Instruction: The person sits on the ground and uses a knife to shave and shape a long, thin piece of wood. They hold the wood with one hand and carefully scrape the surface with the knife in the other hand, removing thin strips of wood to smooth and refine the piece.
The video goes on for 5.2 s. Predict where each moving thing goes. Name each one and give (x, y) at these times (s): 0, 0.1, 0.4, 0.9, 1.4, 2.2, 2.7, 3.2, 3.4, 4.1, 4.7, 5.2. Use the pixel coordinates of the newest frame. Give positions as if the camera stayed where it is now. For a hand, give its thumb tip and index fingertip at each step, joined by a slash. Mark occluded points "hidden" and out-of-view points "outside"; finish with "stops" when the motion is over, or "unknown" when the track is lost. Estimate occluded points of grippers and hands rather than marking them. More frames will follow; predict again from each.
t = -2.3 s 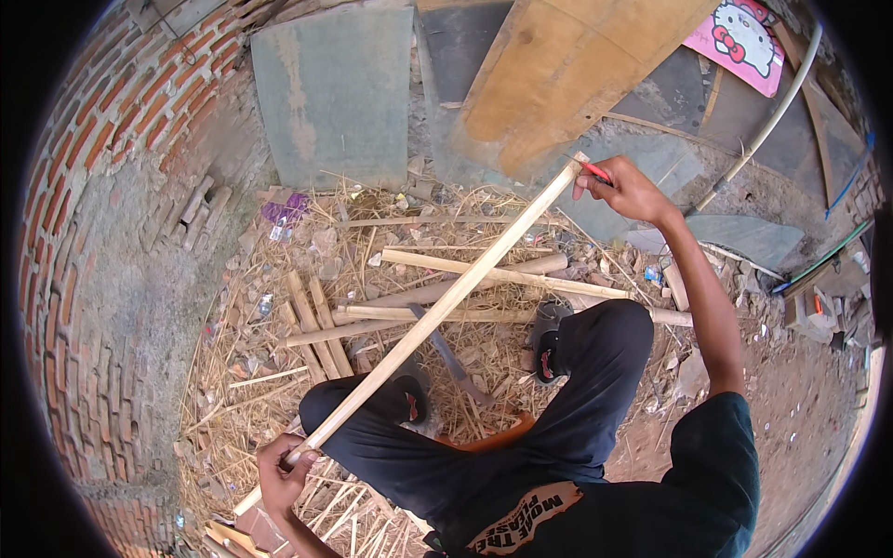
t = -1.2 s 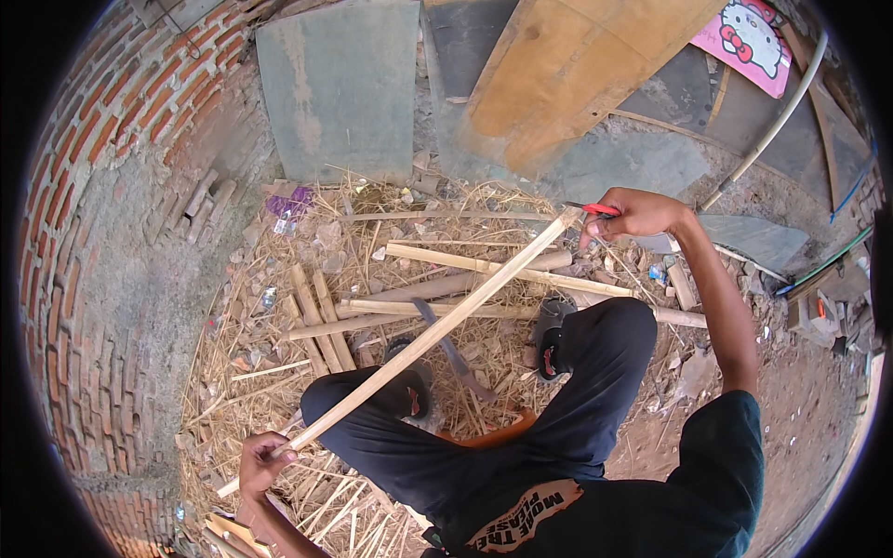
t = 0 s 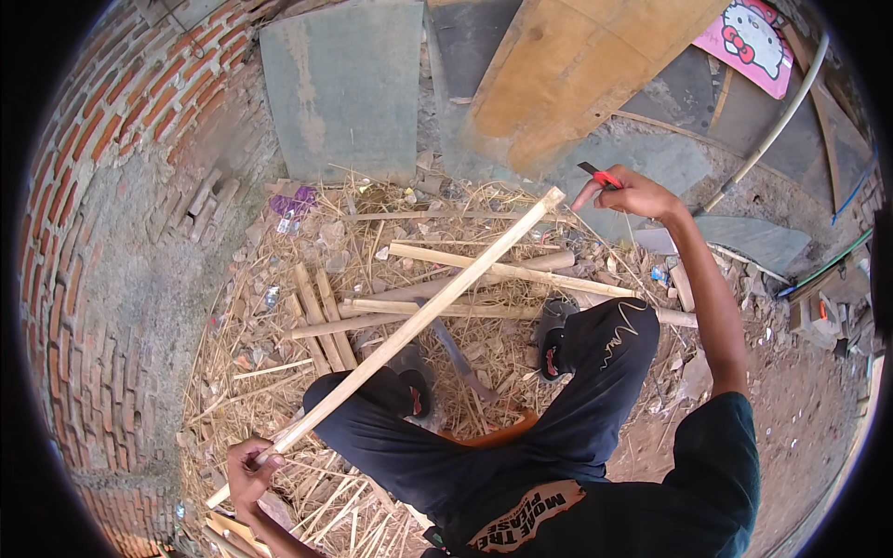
long pale bamboo strip: (398, 342) (386, 335) (296, 323) (436, 281) (483, 271) (496, 268) (492, 271) (494, 274) (504, 274) (506, 277) (513, 319) (512, 302)
red utility knife: (607, 179) (609, 175) (635, 153) (573, 234) (560, 264) (492, 363) (498, 356) (512, 332) (532, 297) (553, 254) (608, 156) (611, 190)
left hand: (282, 458)/(275, 453) (274, 456)/(267, 452) (259, 440)/(255, 446) (376, 412)/(368, 413) (445, 393)/(430, 386) (466, 377)/(448, 368) (466, 375)/(453, 377) (468, 382)/(452, 386) (470, 389)/(454, 395) (460, 411)/(445, 415) (448, 459)/(436, 462) (431, 448)/(418, 453)
right hand: (596, 207)/(586, 211) (602, 194)/(590, 195) (621, 158)/(617, 150) (550, 226)/(528, 225) (507, 279)/(505, 250) (488, 378)/(488, 344) (490, 368)/(492, 338) (503, 346)/(505, 317) (523, 312)/(527, 285) (541, 266)/(544, 242) (604, 152)/(610, 149) (599, 162)/(577, 174)

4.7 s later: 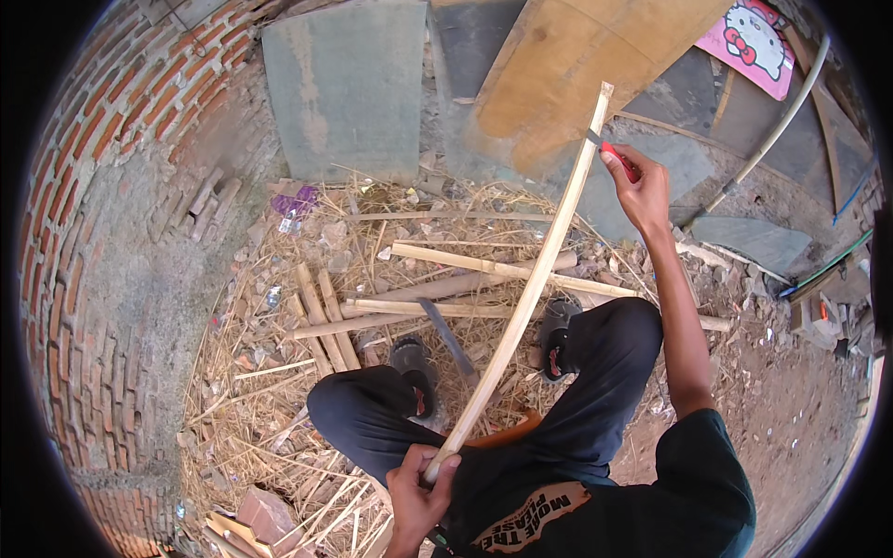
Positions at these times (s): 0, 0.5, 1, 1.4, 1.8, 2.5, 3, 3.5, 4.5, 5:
long pale bamboo strip: (520, 318) (520, 301) (521, 292) (521, 276) (512, 263) (509, 273) (510, 307) (512, 323) (492, 295) (506, 281)
red utility knife: (615, 156) (619, 190) (606, 222) (566, 265) (513, 343) (540, 294) (594, 203) (613, 166) (546, 282) (522, 327)
left hand: (454, 459)/(441, 462) (436, 448)/(423, 452) (453, 403)/(425, 375) (465, 376)/(469, 382) (471, 366)/(476, 366) (479, 377)/(475, 388) (473, 406)/(470, 417) (465, 425)/(458, 433) (463, 393)/(452, 403) (473, 385)/(465, 393)
right hand: (612, 153)/(617, 149) (608, 162)/(585, 174) (564, 210)/(551, 215) (560, 274)/(558, 260) (498, 365)/(505, 329) (526, 312)/(537, 282) (580, 211)/(586, 196) (605, 164)/(600, 176) (531, 299)/(539, 275) (511, 342)/(520, 315)

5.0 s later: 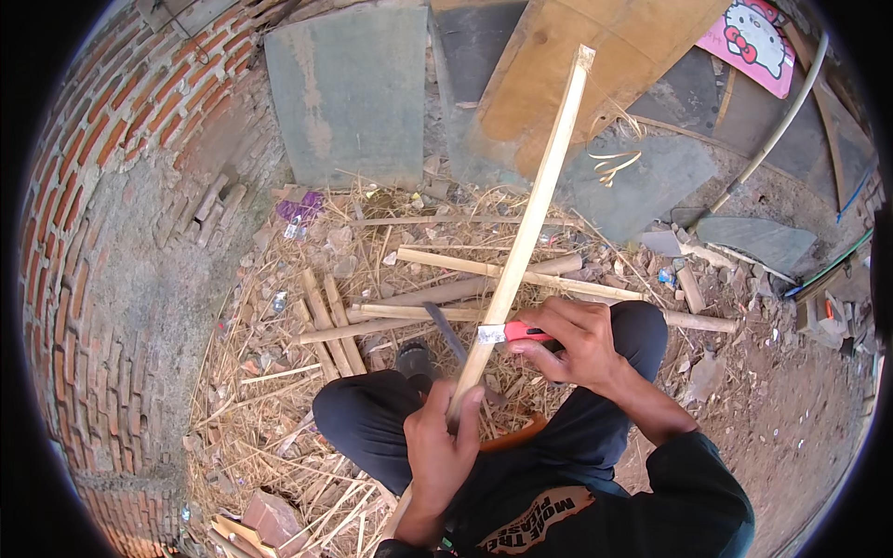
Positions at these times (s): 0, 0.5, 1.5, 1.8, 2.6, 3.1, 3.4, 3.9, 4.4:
long pale bamboo strip: (507, 287) (510, 293) (486, 324) (480, 325) (464, 346) (403, 331) (386, 330) (453, 281) (526, 298)
red utility knife: (523, 332) (559, 271) (636, 205) (644, 170) (609, 177) (603, 192) (616, 185) (583, 226) (605, 203)
left hand: (476, 390)/(467, 398) (476, 400)/(468, 411) (453, 414)/(445, 418) (444, 414)/(436, 416) (414, 426)/(406, 432) (369, 425)/(366, 434) (362, 415)/(371, 426) (412, 367)/(454, 390) (461, 434)/(408, 375)
right hand: (513, 347)/(521, 320) (548, 277)/(556, 255) (654, 170)/(623, 192) (611, 168)/(611, 149) (585, 192)/(587, 206) (596, 210)/(590, 204) (629, 212)/(612, 177) (562, 218)/(529, 218) (575, 190)/(560, 211)

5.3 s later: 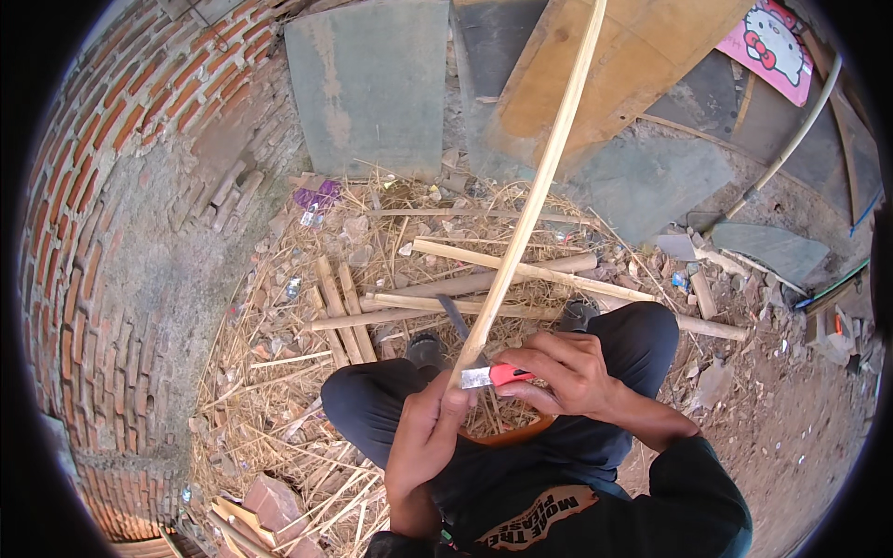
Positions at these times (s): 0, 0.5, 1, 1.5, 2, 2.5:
long pale bamboo strip: (509, 265) (517, 264) (515, 264) (544, 269) (536, 272) (535, 294)
red utility knife: (507, 374) (505, 359) (509, 345) (592, 237) (595, 221) (662, 157)
left hand: (462, 385)/(472, 397) (476, 382)/(476, 384) (480, 380)/(476, 377) (491, 394)/(478, 408) (474, 408)/(465, 417) (458, 440)/(452, 448)
right hand: (503, 390)/(505, 355) (503, 374)/(507, 342) (505, 361)/(511, 329) (582, 243)/(589, 225) (585, 221)/(590, 206) (665, 132)/(648, 142)

